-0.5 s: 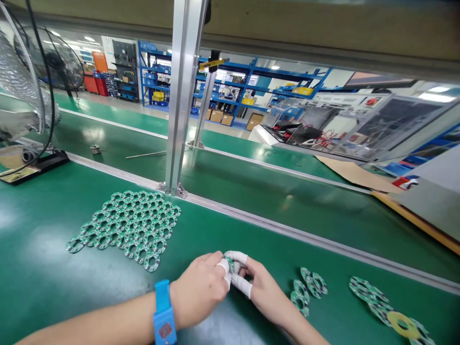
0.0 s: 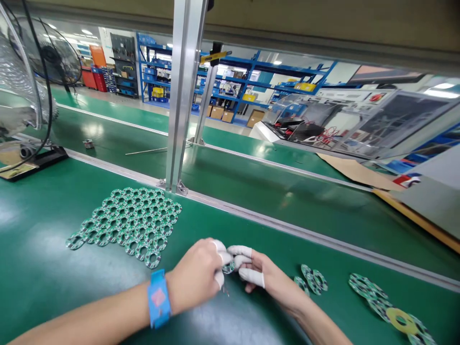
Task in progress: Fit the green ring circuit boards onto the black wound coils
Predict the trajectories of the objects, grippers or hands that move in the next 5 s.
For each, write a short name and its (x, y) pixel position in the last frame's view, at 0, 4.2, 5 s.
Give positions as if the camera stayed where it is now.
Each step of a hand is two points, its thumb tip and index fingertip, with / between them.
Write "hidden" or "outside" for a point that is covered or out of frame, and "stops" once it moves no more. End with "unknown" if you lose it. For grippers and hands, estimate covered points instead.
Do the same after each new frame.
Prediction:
black wound coil: hidden (204, 298) (225, 285)
left hand: (219, 268)/(231, 266) (203, 323)/(214, 244) (220, 298)/(237, 262)
right hand: (235, 273)/(225, 255) outside/(247, 311) (227, 337)/(222, 334)

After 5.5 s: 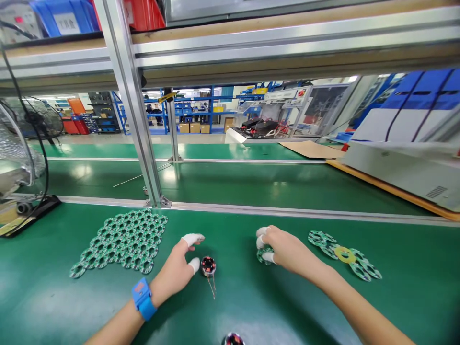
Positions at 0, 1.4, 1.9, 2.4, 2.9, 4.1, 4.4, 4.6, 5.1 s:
green ring circuit board: (264, 253) (223, 252) (222, 252) (222, 252) (222, 251) (211, 263) stops
left hand: (196, 262)/(204, 238) (218, 285)/(204, 264) (204, 257)/(206, 264) (203, 256)/(204, 265) (206, 252)/(205, 251) (212, 278)/(205, 269) stops
right hand: (270, 252)/(259, 254) (226, 257)/(222, 246) (211, 258)/(213, 261) (215, 257)/(215, 266) (222, 246)/(217, 244) (213, 274)/(206, 261) stops

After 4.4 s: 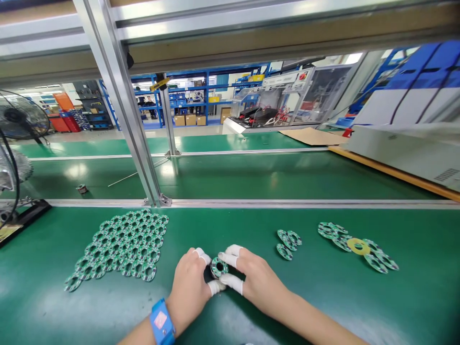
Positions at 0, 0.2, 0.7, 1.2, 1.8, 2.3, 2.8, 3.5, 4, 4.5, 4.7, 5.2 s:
left hand: (221, 280)/(211, 271) (222, 280)/(211, 271) (221, 281)/(212, 271) (217, 277)/(213, 272) (219, 286)/(215, 262) (207, 277)/(215, 259) (221, 277)/(218, 278) (218, 279)/(220, 275) (205, 278)/(220, 275) (215, 286)/(218, 287) (214, 286)/(216, 290) (214, 284)/(215, 290)
right hand: (223, 276)/(218, 265) (222, 276)/(217, 265) (221, 279)/(215, 264) (223, 279)/(219, 278) (224, 279)/(217, 274) (226, 279)/(215, 265) (226, 280)/(218, 269) (227, 283)/(218, 268) (227, 281)/(216, 264) stops

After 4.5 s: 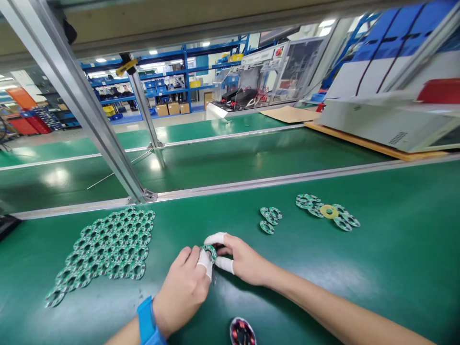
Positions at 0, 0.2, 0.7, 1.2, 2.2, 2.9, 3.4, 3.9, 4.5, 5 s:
left hand: (204, 271)/(208, 271) (204, 271)/(207, 274) (204, 269)/(205, 274) (203, 270)/(204, 277) (212, 263)/(206, 261) (210, 263)/(206, 262) (212, 263)/(210, 261) (196, 268)/(206, 244) (217, 263)/(213, 254) (216, 272)/(214, 253)
right hand: (216, 261)/(204, 247) (217, 262)/(204, 247) (217, 262)/(205, 248) (218, 263)/(205, 248) (210, 261)/(204, 252) (210, 262)/(207, 255) (213, 262)/(210, 255) (213, 263)/(207, 253) (210, 261)/(202, 249) (213, 251)/(209, 248)

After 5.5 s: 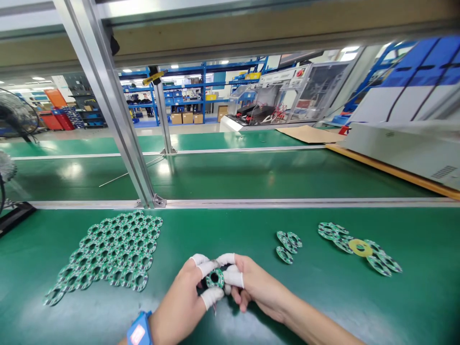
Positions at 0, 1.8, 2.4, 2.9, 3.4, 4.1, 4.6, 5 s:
green ring circuit board: (215, 278) hidden hidden (214, 277) (217, 273) (229, 251) (224, 263) (218, 277)

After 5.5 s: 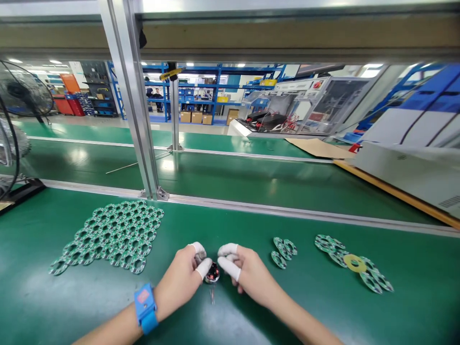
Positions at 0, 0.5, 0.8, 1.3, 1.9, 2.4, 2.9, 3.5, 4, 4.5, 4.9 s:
black wound coil: (212, 272) (215, 277) (214, 281) (215, 280) (211, 278) stops
green ring circuit board: (219, 260) (225, 251) (225, 251) (225, 251) (230, 250) (213, 275) stops
left hand: (208, 259)/(206, 265) (208, 264)/(208, 274) (206, 266)/(208, 278) (208, 265)/(209, 269) (217, 299)/(207, 276) (216, 284)/(207, 276) stops
right hand: (218, 259)/(218, 258) (214, 268)/(217, 272) (217, 269)/(218, 277) (223, 261)/(221, 266) (229, 255)/(230, 246) (217, 289)/(208, 270) (216, 285)/(210, 272) (218, 288)/(209, 275) (216, 285)/(207, 273) (214, 289)/(206, 264) (214, 288)/(206, 265)

